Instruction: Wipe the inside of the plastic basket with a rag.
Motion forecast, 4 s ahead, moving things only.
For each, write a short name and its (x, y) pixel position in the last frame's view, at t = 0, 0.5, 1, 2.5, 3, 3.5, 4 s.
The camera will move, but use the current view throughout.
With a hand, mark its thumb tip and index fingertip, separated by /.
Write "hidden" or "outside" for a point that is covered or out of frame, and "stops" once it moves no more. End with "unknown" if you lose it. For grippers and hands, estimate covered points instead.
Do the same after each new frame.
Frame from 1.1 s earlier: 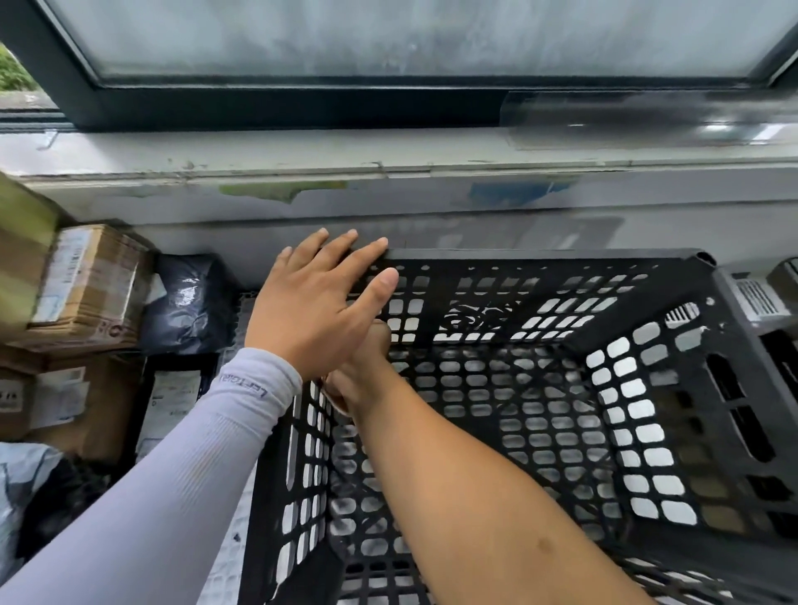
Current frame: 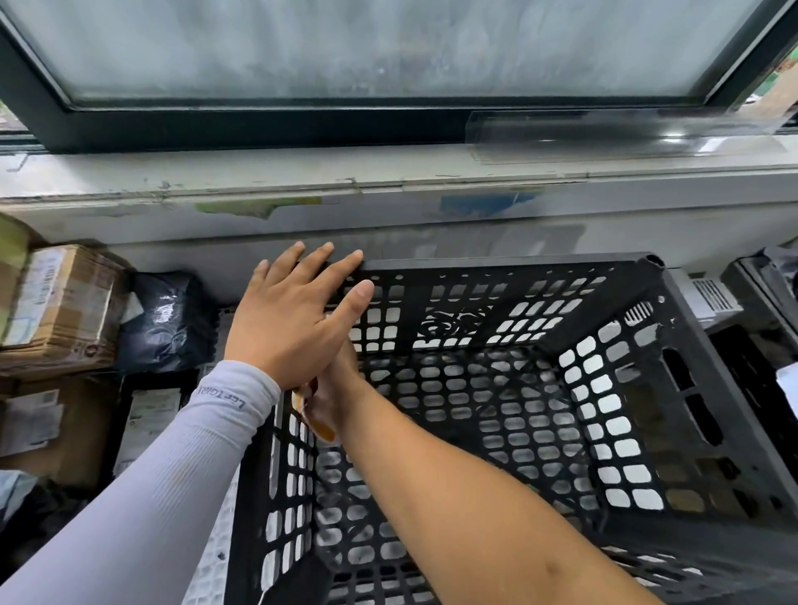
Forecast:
orange rag with white trim: (313, 418) (317, 406) (321, 392) (554, 278) (469, 269) stops
left hand: (364, 284)/(360, 246) (366, 285)/(360, 246) (364, 285)/(360, 249) (354, 310)/(332, 233) (357, 310)/(332, 232) (369, 298)/(335, 236) (457, 217)/(446, 232)

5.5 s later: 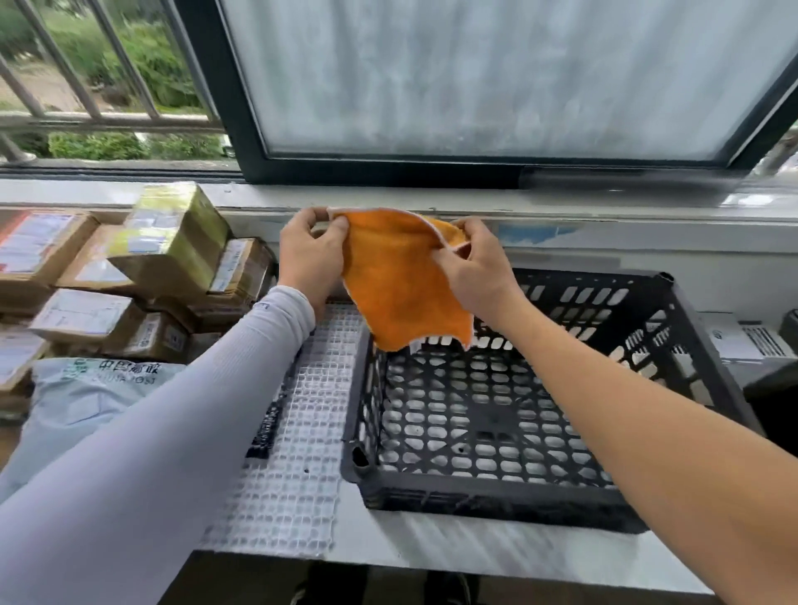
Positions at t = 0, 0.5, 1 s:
orange rag with white trim: (401, 274) (269, 294) (252, 435)
left hand: (341, 212)/(344, 216) (215, 254)/(215, 257) (218, 373)/(216, 379)
right hand: (434, 250)/(438, 244) (311, 254)/(318, 279) (300, 381)/(297, 394)

